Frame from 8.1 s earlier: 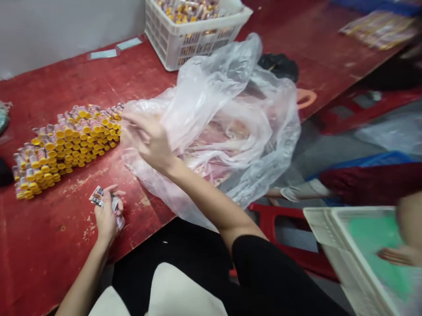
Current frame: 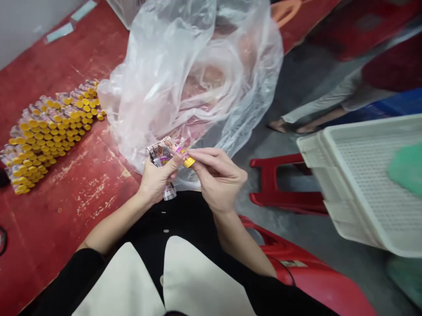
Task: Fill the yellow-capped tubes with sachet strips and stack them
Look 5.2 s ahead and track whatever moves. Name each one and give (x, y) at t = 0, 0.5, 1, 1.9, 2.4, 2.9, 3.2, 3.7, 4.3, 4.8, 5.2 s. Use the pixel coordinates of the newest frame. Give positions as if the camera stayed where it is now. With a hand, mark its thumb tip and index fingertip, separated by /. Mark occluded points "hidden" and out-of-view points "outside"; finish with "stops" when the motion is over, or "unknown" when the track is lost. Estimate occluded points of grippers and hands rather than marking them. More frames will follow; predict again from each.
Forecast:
bunch of printed sachet strips: (162, 158) (127, 159) (88, 171) (144, 162) (150, 169) (142, 176) (154, 151) (152, 157) (146, 156) (140, 158) (149, 159)
yellow-capped tube: (181, 154) (141, 152) (94, 102) hidden hidden hidden hidden hidden hidden hidden hidden
yellow-capped tube: hidden hidden hidden hidden hidden hidden (213, 115) (188, 161) (188, 161) (182, 155) (178, 158)
white perforated plastic tray: (382, 183) (382, 183) (382, 183) outside outside (363, 188) stops
left hand: (192, 153)/(179, 152) (136, 149)/(140, 147) (84, 155)/(91, 157) (164, 150)/(148, 153) (166, 156)/(155, 162) (162, 162)/(149, 166) (168, 139)/(158, 149) (168, 143)/(162, 149) (161, 141)/(154, 148) (150, 138)/(147, 152) (161, 145)/(156, 148)
right hand: (193, 160)/(191, 154) (150, 152)/(148, 150) (95, 107)/(93, 107) unknown

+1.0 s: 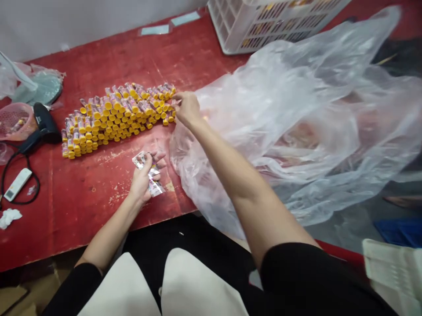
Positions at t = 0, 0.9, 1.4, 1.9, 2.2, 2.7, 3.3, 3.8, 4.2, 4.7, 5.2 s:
bunch of printed sachet strips: (147, 168) (236, 196) (230, 203) (217, 205) (247, 187) (242, 192) (225, 185) (218, 183) (226, 189) (218, 183) (225, 184)
yellow-capped tube: hidden hidden hidden hidden (329, 179) (280, 216) (279, 216) (271, 205) (263, 205) (275, 208) (281, 208)
white perforated plastic tray: (399, 279) outside outside outside stops
left hand: (154, 151)/(155, 155) (277, 198)/(234, 185) (264, 201)/(231, 196) (254, 205)/(220, 195) (285, 188)/(243, 184) (284, 192)/(250, 187) (260, 181)/(233, 179) (250, 172)/(222, 180) (257, 184)/(234, 180) (247, 173)/(222, 180) (258, 180)/(232, 183)

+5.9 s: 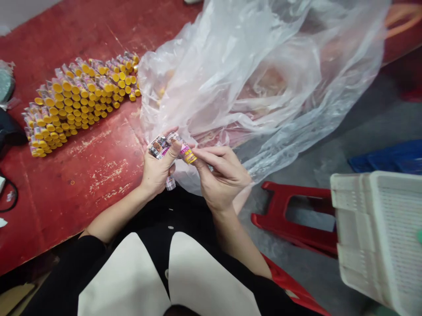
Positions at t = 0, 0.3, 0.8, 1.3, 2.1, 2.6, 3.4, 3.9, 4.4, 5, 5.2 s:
bunch of printed sachet strips: (161, 150) (126, 125) (114, 146) (157, 95) (171, 142) (180, 148) (177, 153) (179, 154) (171, 151) (108, 126) (109, 139)
yellow-capped tube: (184, 150) (141, 112) hidden hidden hidden hidden hidden hidden hidden hidden hidden
yellow-capped tube: hidden hidden hidden hidden (229, 134) (245, 151) (239, 147) (219, 157) (192, 151) (116, 79) (108, 74)
large clear plastic bag: (257, 88) (257, 88) (257, 88) (248, 69) (252, 88) stops
left hand: (185, 139)/(178, 129) (128, 103)/(135, 109) (116, 127)/(116, 127) (176, 89)/(174, 93) (184, 115)/(179, 135) (198, 128)/(187, 141) (189, 127)/(182, 145) (194, 129)/(189, 145) (196, 143)/(183, 136) (104, 103)/(108, 104) (108, 118)/(109, 119)
right hand: (193, 156)/(191, 150) (148, 111)/(144, 106) (185, 58)/(178, 45) (195, 97)/(197, 92) (237, 128)/(221, 123) (255, 138)/(241, 135) (244, 147)/(248, 121) (215, 165)/(230, 157) (199, 161)/(196, 152) (119, 82)/(116, 80) (107, 82)/(102, 78)

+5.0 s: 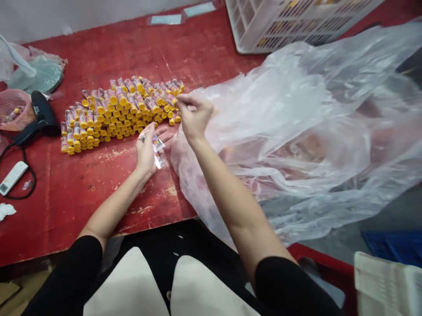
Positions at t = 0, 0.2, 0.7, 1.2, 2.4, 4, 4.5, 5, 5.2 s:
bunch of printed sachet strips: (153, 143) (149, 156) (238, 193) (249, 190) (234, 196) (157, 169) (218, 140) (216, 176) (229, 184)
yellow-capped tube: (173, 101) (164, 93) hidden hidden hidden hidden hidden hidden hidden
yellow-capped tube: hidden hidden hidden (262, 188) (331, 223) (176, 92) hidden hidden hidden
left hand: (160, 123)/(159, 123) (157, 136)/(155, 136) (277, 194)/(247, 191) (279, 178)/(257, 181) (257, 175)/(240, 182) (164, 150)/(162, 149) (239, 134)/(233, 134) (243, 161)/(228, 166) (262, 172)/(242, 170)
right hand: (175, 104)/(172, 102) (160, 100)/(157, 95) (255, 136)/(257, 130) (256, 181)/(259, 182) (357, 232)/(344, 203) (168, 90)/(165, 89) (266, 133)/(263, 134) (254, 143)/(256, 145) (260, 184)/(254, 177)

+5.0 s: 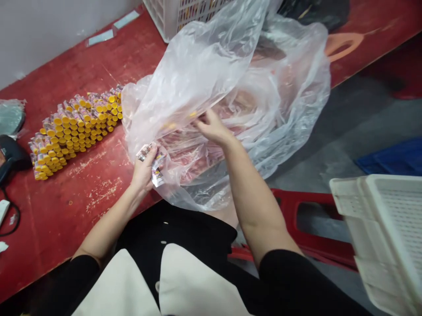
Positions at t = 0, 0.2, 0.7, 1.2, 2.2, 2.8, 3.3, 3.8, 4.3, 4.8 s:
bunch of printed sachet strips: (151, 159) (158, 162) (153, 166) (159, 172) (107, 153) (149, 169) (156, 155) (158, 163) (160, 168) (161, 169)
yellow-capped tube: hidden (189, 151) (210, 153) (193, 169) (113, 116) hidden hidden hidden hidden hidden
yellow-capped tube: hidden hidden hidden hidden hidden hidden hidden (194, 165) (200, 174) (200, 175)
left hand: (162, 140)/(160, 147) (171, 144)/(167, 147) (160, 143)/(159, 156) (168, 149)/(169, 162) (99, 135)/(109, 137) (163, 158)/(166, 158) (163, 141)/(164, 143) (165, 144)/(162, 153) (167, 147)/(167, 156) (169, 149)/(171, 156)
right hand: (186, 121)/(190, 122) (177, 154)/(180, 149) (215, 154)/(201, 145) (194, 179)/(201, 163) (120, 115)/(118, 113) (185, 124)/(187, 123) (188, 132)/(183, 136) (191, 166)/(194, 149) (198, 174)/(207, 169) (201, 181)/(208, 172)

